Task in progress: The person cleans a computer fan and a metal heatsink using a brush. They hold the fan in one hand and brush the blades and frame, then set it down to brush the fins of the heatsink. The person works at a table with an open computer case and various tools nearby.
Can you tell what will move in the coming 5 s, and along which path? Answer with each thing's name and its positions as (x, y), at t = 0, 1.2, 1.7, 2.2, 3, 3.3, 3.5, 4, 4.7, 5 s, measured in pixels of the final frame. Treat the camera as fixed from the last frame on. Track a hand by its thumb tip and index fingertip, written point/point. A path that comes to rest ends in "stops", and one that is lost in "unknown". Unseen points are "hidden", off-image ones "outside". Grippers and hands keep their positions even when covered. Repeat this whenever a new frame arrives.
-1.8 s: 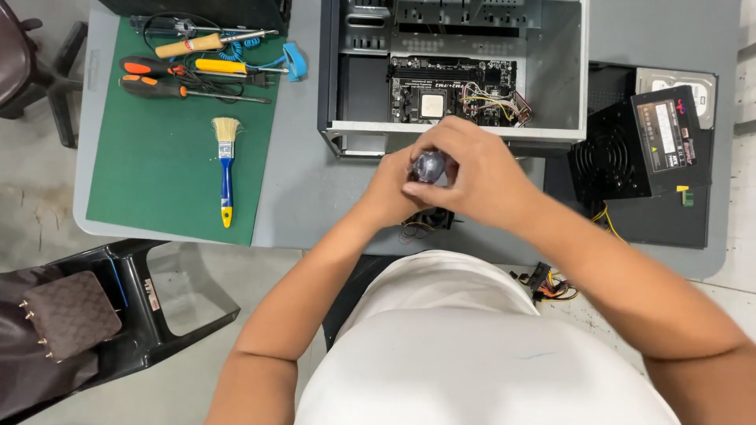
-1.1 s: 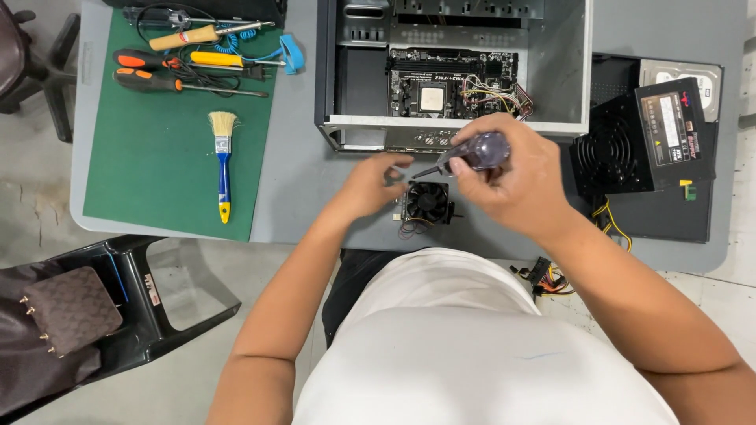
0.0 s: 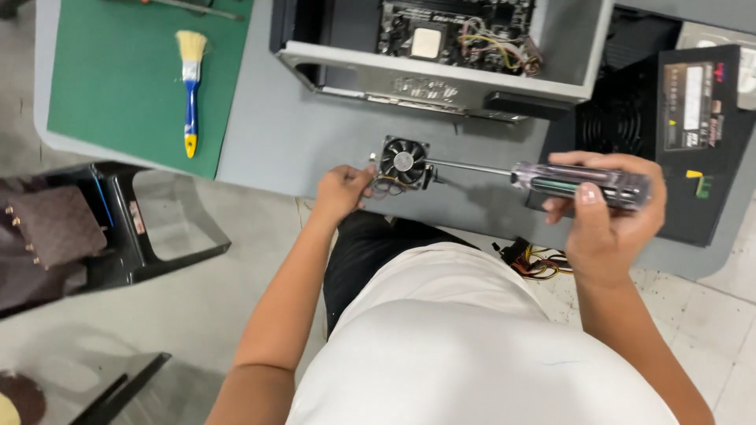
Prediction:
clear-handled screwdriver: (555, 179) (362, 194) (364, 185) (366, 176) (328, 155) (355, 166) (339, 170) (357, 167) (333, 171) (348, 158)
left hand: (374, 167)/(366, 183) (390, 191)/(390, 135) (390, 191)/(386, 134) (383, 188)/(389, 136) (363, 179)/(354, 169) (377, 195)/(387, 181) (376, 194)/(381, 180) (384, 189)/(378, 170) (380, 187)/(383, 164) (375, 184)/(373, 162)
right hand: (589, 180)/(596, 169) (399, 216)/(381, 230) (387, 192)/(394, 192) (343, 200)/(406, 161) (308, 198)/(352, 100) (368, 237)/(311, 161) (340, 185)/(364, 167) (368, 184)/(366, 154) (351, 173)/(341, 163) (338, 178)/(376, 150)

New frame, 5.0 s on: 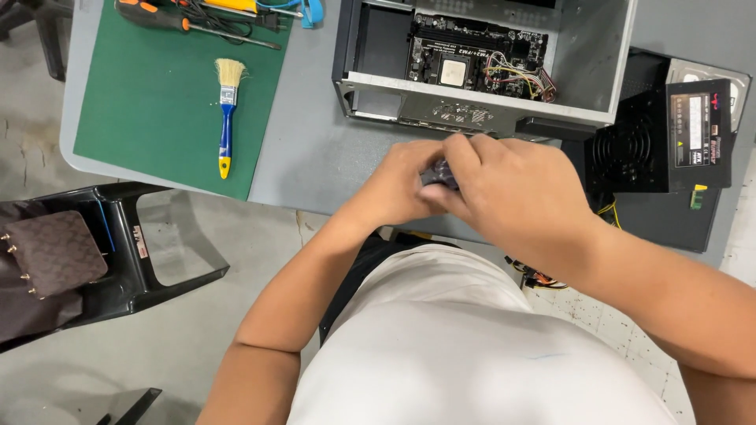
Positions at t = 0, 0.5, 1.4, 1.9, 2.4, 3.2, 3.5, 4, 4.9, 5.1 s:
clear-handled screwdriver: (441, 174) (446, 176) (502, 174) (695, 215) (636, 238) (555, 202) (528, 200) (524, 208) stops
black computer fan: hidden hidden (437, 176) (437, 176) (449, 187) (439, 167) (369, 165) (346, 153) (255, 152) (254, 148)
blue and yellow paintbrush: (227, 116) (227, 116) (227, 116) (227, 116) (227, 116) (227, 116) (227, 116) (227, 116) (227, 116) (256, 105)
small black screw: hidden hidden hidden (481, 178) (480, 215) stops
left hand: (450, 197)/(450, 177) (463, 195)/(464, 173) (405, 188)/(413, 166) (483, 183)/(484, 177) (476, 216)/(492, 160) (467, 192)/(450, 131) (334, 141)/(391, 132) (311, 123)/(353, 118) (184, 94)/(255, 99) (172, 83)/(263, 98)
right hand: (429, 191)/(469, 165) (507, 205)/(421, 215) (470, 169)/(486, 157) (728, 209)/(739, 199) (605, 257)/(616, 251) (539, 245)/(527, 230) (523, 242)/(510, 223) (353, 206)/(356, 190) (260, 131)/(262, 114) (245, 116)/(249, 98)

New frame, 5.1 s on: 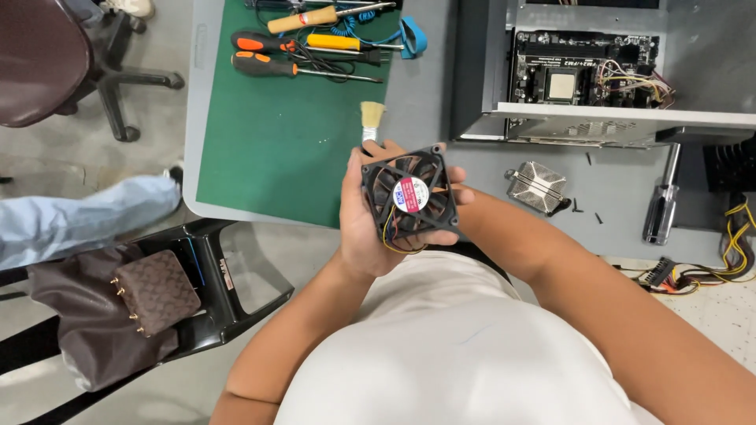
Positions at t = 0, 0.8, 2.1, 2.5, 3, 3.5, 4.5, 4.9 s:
black computer fan: (410, 195) (562, 186) (656, 186) (673, 173) (729, 131) (741, 145) (732, 142) (745, 145)
blue and yellow paintbrush: (370, 139) (666, 310) outside outside outside outside outside outside
left hand: (355, 148)/(446, 151) (583, 135)/(623, 156) (723, 114)/(752, 164) (731, 110)/outside outside outside outside outside
right hand: (371, 155)/(373, 135) (627, 257)/(615, 244) outside outside outside outside outside outside

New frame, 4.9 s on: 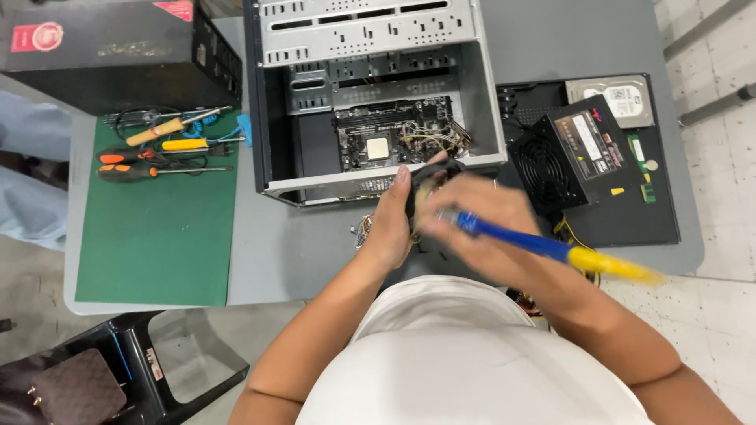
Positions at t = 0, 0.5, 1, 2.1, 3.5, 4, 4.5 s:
black computer fan: (428, 189) (417, 211) (418, 207) (358, 210) (334, 195) (345, 204) (340, 192)
blue and yellow paintbrush: (522, 241) (489, 245) (479, 226) (418, 278) (410, 252) (414, 258) (386, 268)
left hand: (408, 160)/(450, 162) (395, 175)/(433, 177) (391, 168)/(432, 167) (319, 179)/(379, 177) (282, 169)/(341, 159) (309, 191)/(337, 179) (334, 218)/(338, 200)
right hand: (419, 217)/(420, 216) (421, 206)/(413, 197) (435, 193)/(425, 195) (360, 228)/(354, 223) (340, 180)/(355, 166) (332, 201)/(331, 188) (321, 200)/(324, 197)

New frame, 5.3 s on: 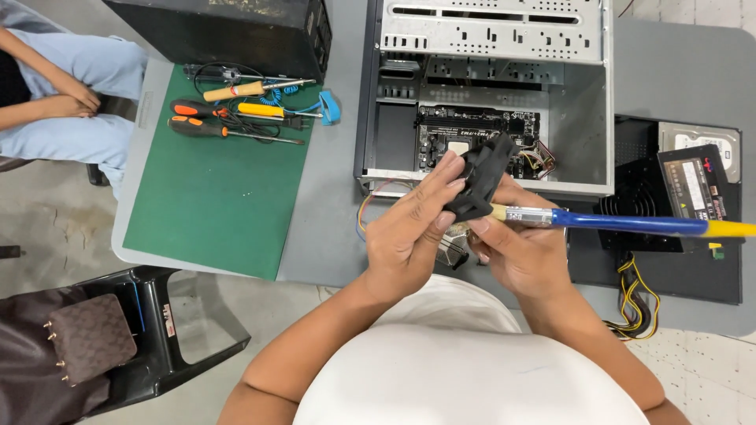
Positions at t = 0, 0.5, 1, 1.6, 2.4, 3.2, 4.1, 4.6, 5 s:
black computer fan: (480, 177) (487, 161) (473, 178) (472, 180) (480, 171) (494, 173) (427, 174) (428, 167) (430, 175)
blue and yellow paintbrush: (608, 222) (618, 263) (640, 251) (652, 264) (547, 289) (633, 251) (647, 258) (650, 257) (635, 242)
left hand: (454, 210)/(466, 183) (469, 209)/(463, 169) (422, 172)/(441, 173) (417, 183)/(435, 184) (450, 204)/(466, 176) (450, 216)/(480, 204) (379, 174)/(419, 154) (385, 169)/(432, 145) (384, 162)/(446, 154)
right hand: (469, 219)/(469, 210) (487, 198)/(498, 193) (510, 204)/(516, 194) (552, 203)/(556, 191) (478, 196)/(483, 187) (511, 211)/(514, 203) (553, 230)/(569, 243) (567, 261)/(571, 251) (529, 218)/(540, 211)

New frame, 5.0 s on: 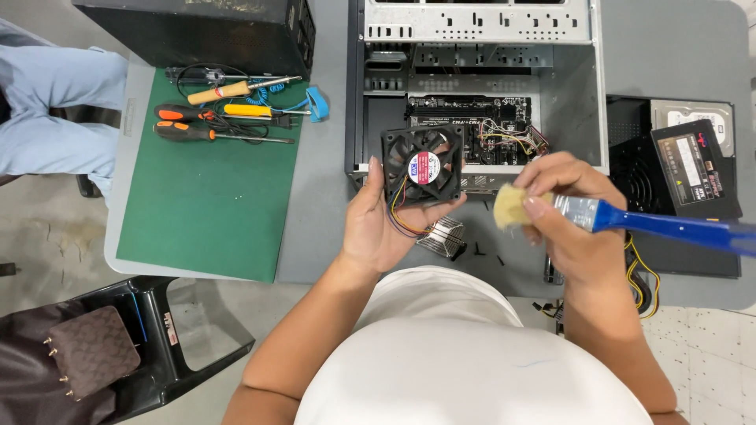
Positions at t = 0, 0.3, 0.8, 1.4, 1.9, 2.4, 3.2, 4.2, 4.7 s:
black computer fan: (422, 166) (421, 174) (417, 175) (408, 174) (423, 183) (438, 197) (432, 178) (436, 184) (433, 186)
blue and yellow paintbrush: (632, 222) (635, 218) (630, 216) (645, 204) (604, 234) (577, 265) (537, 266) (615, 244) (631, 222)
left hand: (374, 156)/(436, 144) (374, 158)/(444, 154) (371, 161)/(433, 148) (360, 159)/(433, 149) (384, 167)/(438, 150) (404, 172)/(448, 153) (397, 160)/(443, 150) (392, 159)/(456, 154) (386, 161)/(453, 160)
right hand: (524, 204)/(534, 197) (530, 212)/(537, 183) (536, 205)/(551, 182) (565, 191)/(582, 163) (541, 218)/(548, 194) (511, 224)/(514, 217) (498, 219)/(490, 215) (547, 196)/(571, 205) (604, 203)/(647, 187)

